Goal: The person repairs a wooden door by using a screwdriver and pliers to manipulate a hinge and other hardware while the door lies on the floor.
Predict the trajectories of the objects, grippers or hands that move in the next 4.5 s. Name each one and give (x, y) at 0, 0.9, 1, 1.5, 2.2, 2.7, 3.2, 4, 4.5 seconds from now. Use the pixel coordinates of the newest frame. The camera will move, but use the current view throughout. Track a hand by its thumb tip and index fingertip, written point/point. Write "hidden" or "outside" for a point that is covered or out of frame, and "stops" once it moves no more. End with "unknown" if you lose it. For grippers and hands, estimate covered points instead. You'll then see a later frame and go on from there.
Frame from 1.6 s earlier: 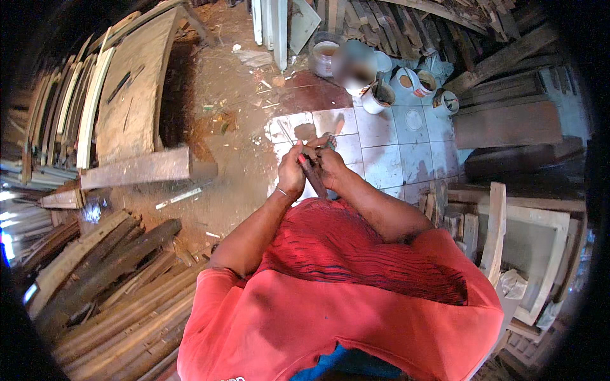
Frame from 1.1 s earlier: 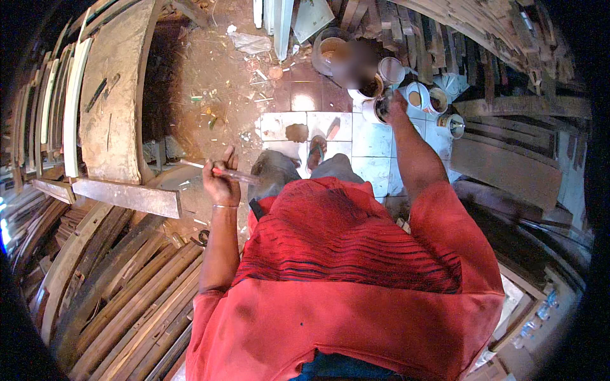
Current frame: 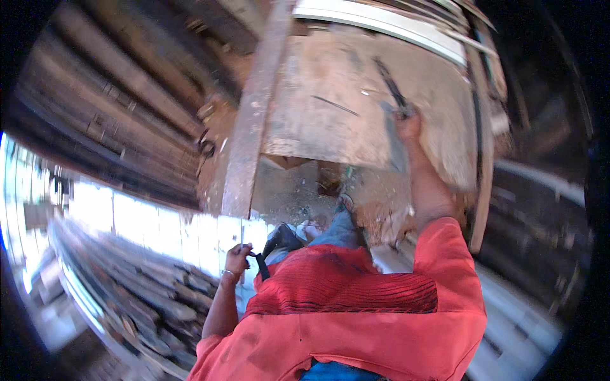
screwdriver with red-collared handle: (241, 242) (161, 271) (155, 273) (132, 280) (73, 250) hidden hidden hidden (67, 164)
long black-handled pincer pliers: (392, 87) (189, 178) (175, 195) (109, 228) (74, 221) (65, 203) (77, 179) (77, 145) (74, 122)
left hand: (248, 247)/(249, 252) (221, 305)/(224, 304) (198, 278)/(200, 276) (130, 279)/(133, 278) (72, 249)/(75, 247) (92, 246)/(94, 246) (86, 230)/(87, 232) (68, 190)/(69, 191) (67, 159)/(68, 161)
right hand: (393, 113)/(405, 106) (197, 188)/(200, 189) (185, 204)/(190, 204) (113, 230)/(116, 228) (76, 222)/(78, 222) (66, 205)/(69, 205) (79, 182)/(81, 180) (78, 149)/(80, 148) (74, 126)/(76, 126)

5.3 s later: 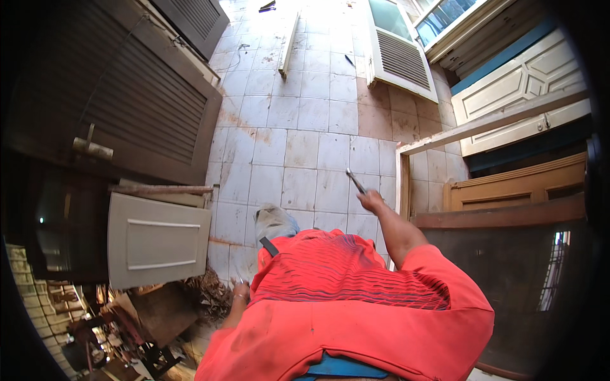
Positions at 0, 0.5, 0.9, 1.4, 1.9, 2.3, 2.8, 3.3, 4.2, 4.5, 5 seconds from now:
screwdriver with red-collared handle: (241, 284) (210, 144) (234, 67) (254, 33) outside (346, 2) (374, 29) (378, 38) stops
long black-handled pincer pliers: (358, 185) (352, 143) (357, 124) (362, 42) (362, 35) (363, 41) (364, 52) stops
left hand: (245, 276)/(247, 278) (214, 139)/(216, 141) (238, 63)/(237, 65) (261, 33)/(259, 35) outside (349, 3)/(349, 5) (374, 31)/(371, 29) (373, 40)/(374, 37) stops
right hand: (361, 197)/(367, 199) (352, 155)/(353, 159) (353, 130)/(354, 137) (357, 48)/(357, 51) (357, 34)/(357, 36) (360, 40)/(360, 42) (360, 50)/(364, 56) (361, 52)/(365, 55) (366, 46)/(366, 47) stops

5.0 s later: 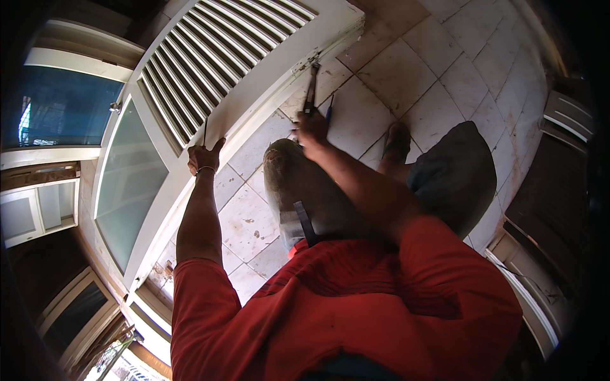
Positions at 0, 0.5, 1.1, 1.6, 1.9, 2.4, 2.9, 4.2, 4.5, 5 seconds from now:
screwdriver with red-collared handle: (204, 141) (207, 141) (205, 141) (210, 143) (202, 138) (312, 85) (331, 81) stops
long black-handled pincer pliers: (311, 95) (328, 90) (336, 84) (257, 89) (356, 118) (366, 124) stops
left hand: (227, 140)/(205, 148) (228, 139)/(205, 146) (226, 142)/(206, 150) (226, 143)/(208, 152) (211, 135)/(204, 151) (309, 77)/(309, 75) (315, 61)/(313, 58) (320, 61)/(313, 63) (318, 61)/(312, 62) (311, 66)/(308, 67)
right hand: (297, 113)/(298, 110) (334, 102)/(325, 92) (337, 94)/(332, 94) (244, 112)/(254, 100) (348, 134)/(356, 120) (315, 100)/(315, 91) (345, 88)/(342, 86) (347, 85)/(344, 84) (342, 87)/(341, 84) (339, 84)/(334, 87)

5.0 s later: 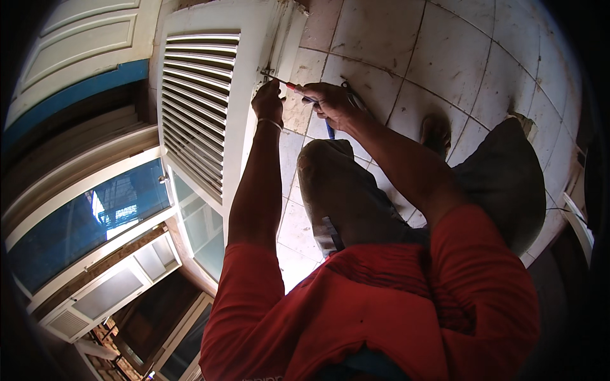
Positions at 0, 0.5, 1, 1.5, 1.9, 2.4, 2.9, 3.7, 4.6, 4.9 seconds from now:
screwdriver with red-collared handle: (295, 88) (292, 85) (281, 113) (295, 87) (295, 89) (295, 84) stops
left hand: (271, 83)/(272, 82) (239, 154)/(227, 155) (242, 156)/(227, 151) stops
right hand: (298, 91)/(300, 93) (299, 99)/(300, 89) (294, 117)/(293, 107) (300, 106)/(299, 102) (303, 93)/(307, 93) (302, 90)/(306, 90) (303, 83)/(306, 86) (301, 87)/(308, 85) (296, 85)/(306, 87) (304, 85)/(310, 87)

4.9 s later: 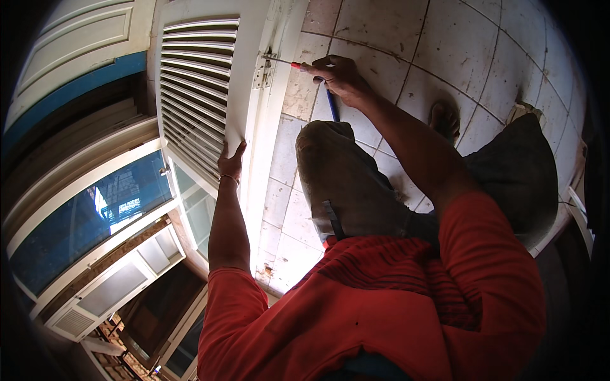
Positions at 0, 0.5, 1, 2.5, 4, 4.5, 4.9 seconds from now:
screwdriver with red-collared handle: (298, 66) (294, 66) (296, 65) (296, 64) (292, 64) (293, 67) (284, 108)
right hand: (306, 68)/(313, 71) (301, 70)/(310, 72) (304, 67)/(313, 72) (303, 71)/(311, 70) (295, 68)/(303, 70) (301, 76)/(304, 68) (287, 111)/(293, 115)

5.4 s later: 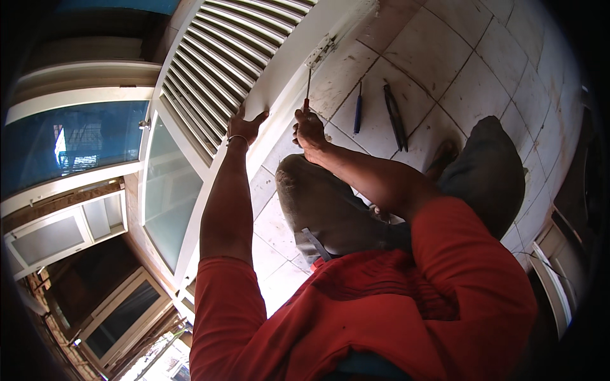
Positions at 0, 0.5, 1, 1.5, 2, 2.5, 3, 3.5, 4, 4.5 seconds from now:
screwdriver with red-collared handle: (307, 102) (300, 101) (311, 96) (310, 95) (340, 78) (355, 66) (355, 63) (355, 59) (358, 57) (355, 64)
right hand: (296, 110)/(295, 117) (288, 107)/(288, 116) (307, 91)/(303, 108) (306, 90)/(303, 109) (339, 89)/(342, 83) (361, 74)/(365, 74) (361, 69)/(363, 68) (361, 66)/(364, 68) (365, 64)/(366, 62) (366, 68)/(357, 69)

